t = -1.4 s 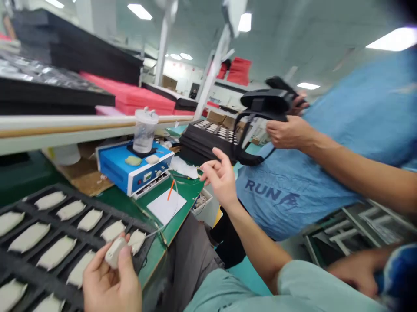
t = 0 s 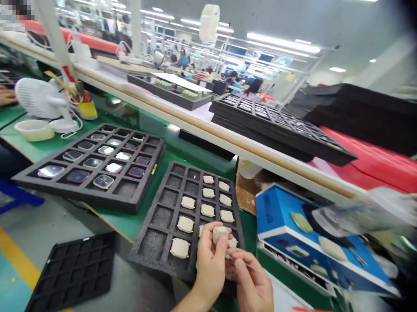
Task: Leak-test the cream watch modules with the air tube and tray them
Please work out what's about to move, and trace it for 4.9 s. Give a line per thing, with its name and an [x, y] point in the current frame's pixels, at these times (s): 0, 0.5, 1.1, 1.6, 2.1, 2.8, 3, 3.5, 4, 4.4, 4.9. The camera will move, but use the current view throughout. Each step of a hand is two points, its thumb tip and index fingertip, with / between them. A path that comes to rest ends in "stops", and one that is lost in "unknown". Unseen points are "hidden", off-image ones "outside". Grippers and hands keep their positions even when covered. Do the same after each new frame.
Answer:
cream watch module: [221, 234] [221, 239] [223, 239] [235, 231] [233, 228] [227, 244] [227, 250] [246, 236] stops
clear air tube: [300, 300] [302, 305] [305, 311] [309, 291] [316, 290] [322, 294] [324, 295] [330, 299] [336, 307] stops
left hand: [229, 231]/[224, 228] [229, 238]/[223, 232] [231, 238]/[222, 231] [249, 237]/[234, 221] [249, 238]/[235, 218] [235, 249]/[228, 232] [240, 259]/[230, 233] [258, 242]/[244, 226] [258, 245]/[246, 229] stops

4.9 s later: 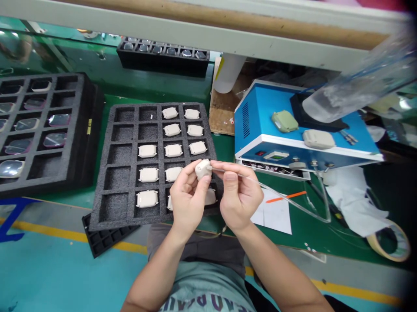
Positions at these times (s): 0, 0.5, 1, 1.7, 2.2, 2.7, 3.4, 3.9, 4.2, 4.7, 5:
cream watch module: [203, 169] [204, 169] [203, 167] [202, 164] [202, 165] [202, 165] [199, 159] stops
clear air tube: [289, 200] [290, 201] [292, 200] [296, 201] [297, 203] [296, 203] [293, 194] [293, 195] [294, 195] [296, 197] [296, 199]
left hand: [211, 175]/[203, 162] [212, 175]/[204, 162] [212, 172]/[202, 160] [211, 171]/[200, 159] [212, 170]/[199, 158] [212, 170]/[199, 158] [211, 163]/[192, 152] [210, 165]/[192, 153] stops
right hand: [228, 173]/[221, 168] [228, 174]/[221, 171] [227, 172]/[219, 170] [225, 171]/[218, 168] [223, 171]/[217, 167] [223, 170]/[216, 167] [227, 162]/[215, 160] [225, 163]/[212, 162] stops

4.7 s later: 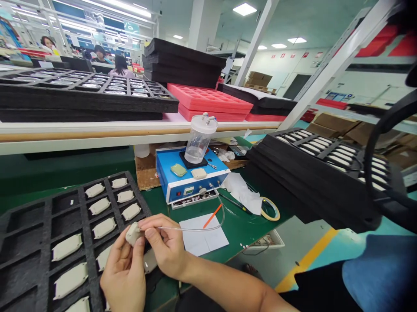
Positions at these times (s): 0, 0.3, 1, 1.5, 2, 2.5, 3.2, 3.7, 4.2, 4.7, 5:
cream watch module: [134, 233] [135, 234] [138, 239] [138, 238] [140, 236] [77, 231] [83, 226] stops
clear air tube: [199, 229] [199, 230] [195, 238] [197, 236] [199, 240] [203, 245] [195, 242] [197, 247] [197, 237] [189, 232] [193, 219]
left hand: [143, 234]/[131, 227] [143, 234]/[131, 228] [144, 242]/[136, 232] [144, 240]/[135, 231] [143, 244]/[136, 233] [65, 231]/[81, 222] [17, 270]/[39, 244] unknown
right hand: [147, 230]/[139, 233] [148, 230]/[139, 234] [152, 236]/[143, 239] [150, 235]/[141, 238] [153, 238]/[145, 241] [151, 238]/[147, 238] [150, 240]/[152, 237] [156, 244]/[155, 239] [156, 238]/[155, 234] [165, 239]/[158, 227] [165, 230]/[156, 219]

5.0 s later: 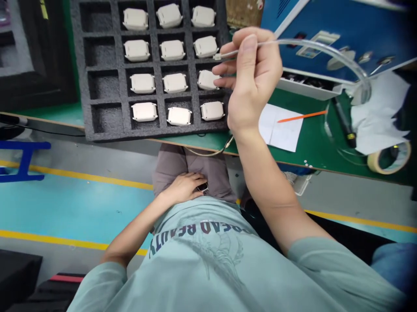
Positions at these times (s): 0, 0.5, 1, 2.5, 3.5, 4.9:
clear air tube: [313, 44] [315, 43] [309, 73] [317, 48] [317, 51] [321, 53]
cream watch module: [203, 186] [189, 174] [179, 41] [197, 41] [197, 41] [198, 32]
left hand: [204, 193]/[208, 183] [185, 171]/[192, 166] [189, 44]/[179, 30] [206, 64]/[199, 43] [204, 67]/[198, 44] [202, 60]/[190, 41]
right hand: [254, 39]/[231, 38] [246, 33]/[231, 40] [240, 36]/[225, 34] [232, 45]/[221, 34] [228, 51]/[220, 36] [227, 35]/[216, 24]

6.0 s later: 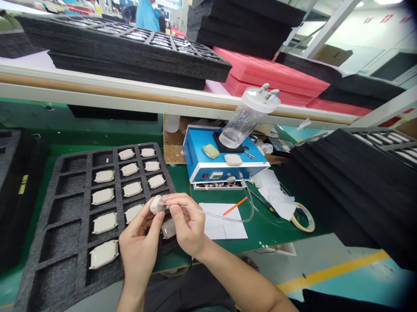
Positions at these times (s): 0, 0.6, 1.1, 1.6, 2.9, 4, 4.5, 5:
clear air tube: [223, 218] [223, 219] [223, 221] [222, 220] [223, 234] [218, 221] [231, 229] [221, 228]
cream watch module: [157, 205] [157, 206] [158, 207] [158, 207] [107, 165] stops
cream watch module: hidden hidden hidden hidden hidden outside [138, 228] [146, 220]
right hand: [173, 206]/[165, 207] [174, 206]/[164, 208] [173, 209]/[165, 208] [173, 208]/[165, 209] [174, 217]/[171, 215] [173, 213]/[171, 211] [180, 210]/[174, 207] [173, 216]/[166, 214]

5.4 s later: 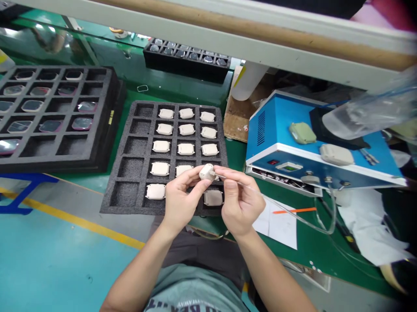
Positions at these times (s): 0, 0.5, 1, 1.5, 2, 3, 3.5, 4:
left hand: [211, 179]/[210, 167] [211, 179]/[210, 165] [211, 179]/[209, 165] [210, 178]/[207, 164] [209, 174]/[202, 161] stops

